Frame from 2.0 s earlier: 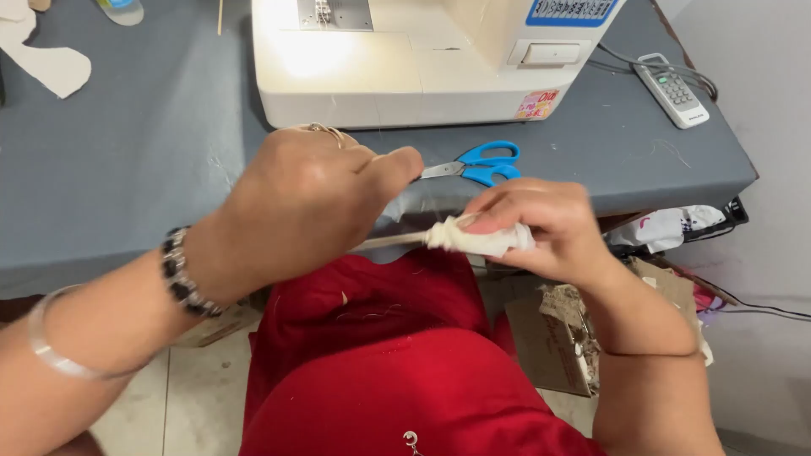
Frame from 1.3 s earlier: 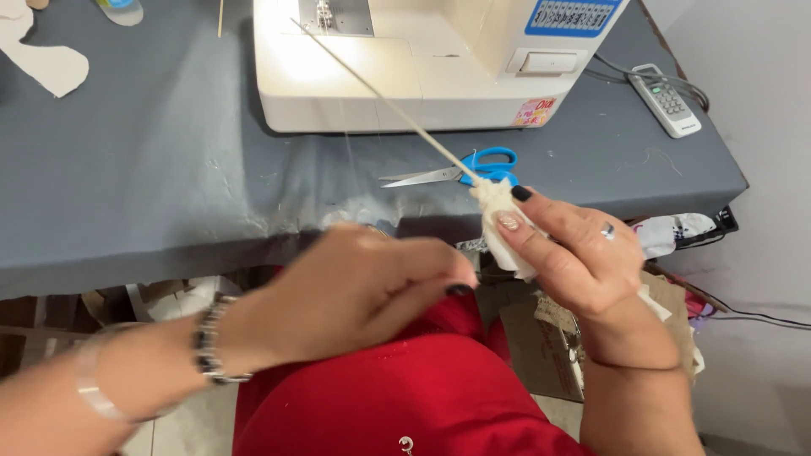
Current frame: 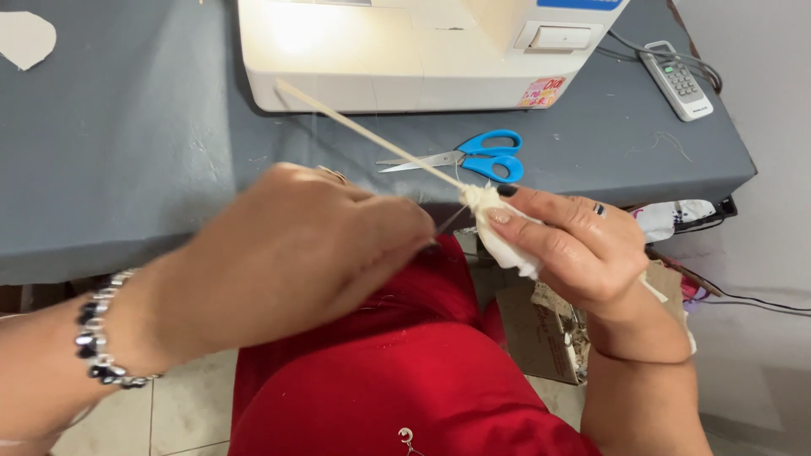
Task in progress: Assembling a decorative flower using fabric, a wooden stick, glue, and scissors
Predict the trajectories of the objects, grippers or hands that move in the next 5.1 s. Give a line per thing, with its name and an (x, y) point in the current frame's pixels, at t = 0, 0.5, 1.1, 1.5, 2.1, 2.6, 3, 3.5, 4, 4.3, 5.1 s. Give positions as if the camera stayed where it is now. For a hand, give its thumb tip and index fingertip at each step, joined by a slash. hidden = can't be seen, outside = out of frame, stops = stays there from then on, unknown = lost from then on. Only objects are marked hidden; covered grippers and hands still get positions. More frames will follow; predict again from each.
white and orange fabric flower on a wooden stick: (488, 210) (495, 186) (474, 198) (472, 236) (487, 199) (487, 211) (529, 233) (476, 256) (512, 218) (460, 225) (488, 191)
thin white thread: (451, 219) (450, 205) (354, 157) (429, 206) (450, 222) (344, 168) (328, 166) (439, 208) (411, 214) (339, 128) (433, 197)
left hand: (423, 238)/(394, 254) (386, 224)/(390, 244) (421, 216)/(423, 233) (394, 181)/(390, 187) (421, 254)/(431, 259) (428, 254)/(454, 256) (396, 221)/(416, 220) (423, 169)/(413, 197) (355, 222)/(359, 221) (436, 202)/(468, 196) (372, 225)/(407, 224)
right hand: (500, 222)/(499, 216) (499, 198)/(515, 191) (493, 199)/(509, 181) (492, 245)/(490, 221) (493, 207)/(507, 205) (500, 228)/(511, 211) (539, 269)/(555, 238) (493, 261)/(488, 238) (522, 233)/(536, 213) (471, 251)/(466, 244) (494, 213)/(503, 192)

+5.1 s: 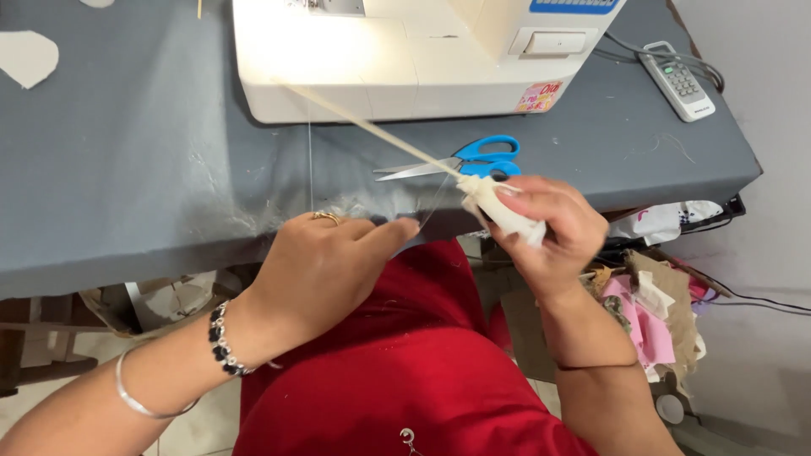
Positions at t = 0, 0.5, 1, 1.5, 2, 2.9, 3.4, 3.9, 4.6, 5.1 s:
white and orange fabric flower on a wooden stick: (488, 198) (496, 229) (456, 238) (503, 209) (453, 209) (453, 234) (478, 261) (535, 255) (537, 239) (516, 237)
thin white thread: (432, 204) (437, 222) (344, 160) (342, 171) (365, 179) (336, 163) (308, 127) (399, 206) (368, 163) (397, 168)
left hand: (372, 233)/(407, 232) (383, 251)/(401, 239) (411, 230)/(452, 193) (427, 271)/(457, 244) (435, 261)/(453, 267) (406, 236)/(422, 250) (333, 197)/(332, 250) (507, 305)/(518, 306) (461, 253)/(465, 272) (480, 249)/(477, 277)
right hand: (494, 219)/(503, 198) (497, 240)/(498, 254) (468, 261)/(465, 263) (493, 213)/(526, 229) (475, 220)/(495, 211) (455, 218)/(452, 203) (502, 275)/(492, 258) (561, 272)/(564, 274) (549, 269)/(566, 243) (534, 246)/(557, 229)

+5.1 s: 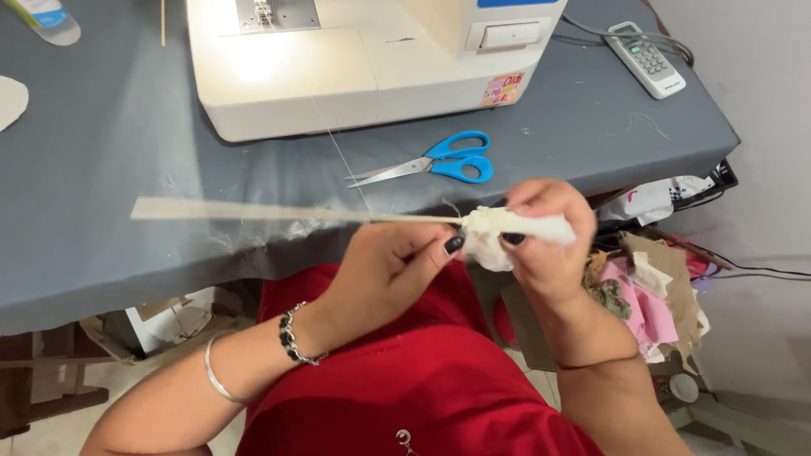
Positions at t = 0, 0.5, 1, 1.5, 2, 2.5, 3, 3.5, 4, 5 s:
white and orange fabric flower on a wooden stick: (488, 228) (475, 221) (442, 203) (383, 271) (352, 283) (357, 278) (350, 281) (359, 288) (352, 266) (352, 270)
thin white thread: (350, 172) (332, 183) (316, 192) (303, 200) stops
left hand: (446, 243)/(448, 271) (361, 172)/(364, 176) (381, 317)/(402, 285) (339, 292)/(343, 269) (341, 302)/(348, 279) (333, 299)/(349, 282) (337, 304)/(356, 288) (333, 317)/(347, 280) (338, 294)/(350, 285) (335, 299)/(353, 281)
right hand: (505, 235)/(528, 216) (510, 223)/(501, 190) (462, 208)/(462, 180) (464, 263)/(428, 197) (372, 313)/(370, 282) (369, 324)/(398, 282) (380, 354)/(384, 316) (395, 283)/(394, 282) (360, 309)/(380, 278) (375, 304)/(380, 293)

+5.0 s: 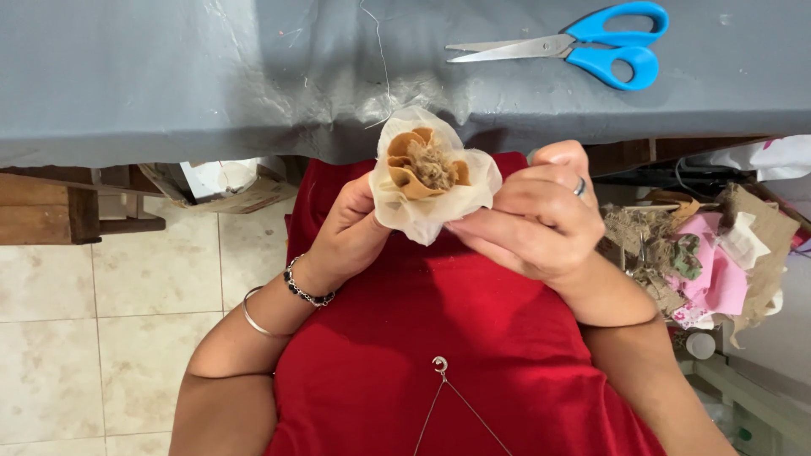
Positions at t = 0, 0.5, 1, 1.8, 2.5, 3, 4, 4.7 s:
white and orange fabric flower on a wooden stick: (431, 175) (436, 180) (439, 181) (442, 182) (439, 189) (445, 214) (452, 265) (461, 265)
left hand: (402, 205)/(426, 186) (400, 207)/(427, 189) (403, 201)/(429, 192) (402, 204)/(432, 188) (406, 201)/(435, 193) (408, 215)/(431, 211) (416, 255)/(443, 234) (426, 251)/(453, 233)
right hand: (452, 224)/(465, 215) (463, 220)/(472, 219) (465, 238)/(480, 226) (492, 215)/(498, 214) (487, 206)/(464, 226) (486, 226)/(479, 245) (465, 222)/(460, 219) (462, 217)/(456, 214)

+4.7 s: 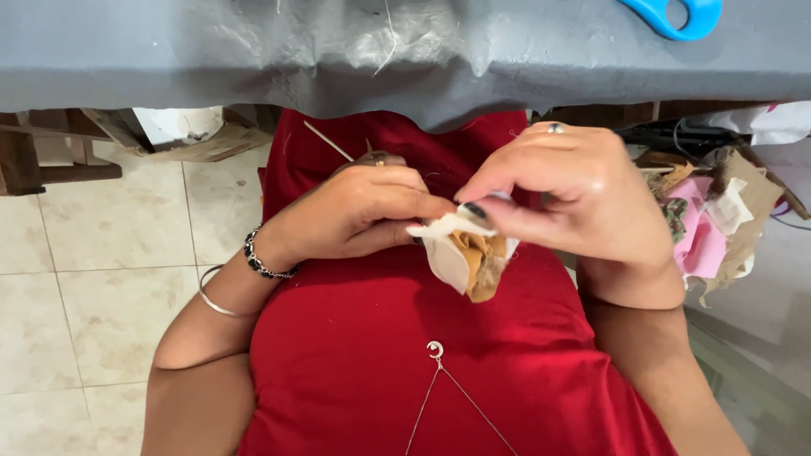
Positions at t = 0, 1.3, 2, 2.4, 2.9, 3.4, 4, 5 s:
white and orange fabric flower on a wooden stick: (466, 251) (434, 142) (429, 132) (432, 126) (431, 100) (435, 125) (434, 167) (455, 232)
left hand: (425, 232)/(456, 210) (407, 171)/(406, 145) (396, 161)/(413, 139) (399, 157)/(423, 133) (405, 166)/(411, 154) (404, 172)/(417, 153) (406, 185)/(413, 163) (417, 202)/(425, 197)
right hand: (472, 197)/(465, 193) (452, 229)/(482, 207) (457, 183)/(471, 185) (460, 177)/(469, 162) (469, 142)/(483, 136) (462, 159)/(485, 151) (462, 167)/(478, 136) (488, 182)/(489, 182)

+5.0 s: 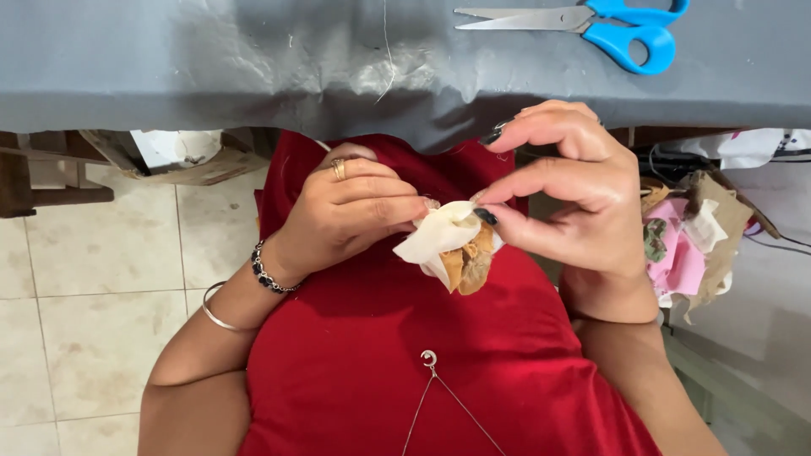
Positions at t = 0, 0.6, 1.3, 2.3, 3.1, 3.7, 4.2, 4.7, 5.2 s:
white and orange fabric flower on a wooden stick: (451, 242) (451, 268) (454, 270) (460, 60) (443, 30) (469, 180) (434, 75) (406, 46) outside
left hand: (415, 215)/(423, 211) (422, 227)/(437, 229) (420, 238)/(437, 234) (416, 138)/(415, 97) (430, 111)/(411, 62) (433, 183)/(413, 125) (389, 174)/(394, 159) (390, 150)/(403, 139) (330, 121)/(315, 77)
right hand: (480, 195)/(481, 195) (494, 238)/(480, 222) (476, 235)/(465, 237) (450, 138)/(483, 129) (446, 156)/(463, 121) (417, 172)/(431, 166) (393, 190)/(400, 182) (390, 187)/(383, 184) (381, 194)/(368, 176)

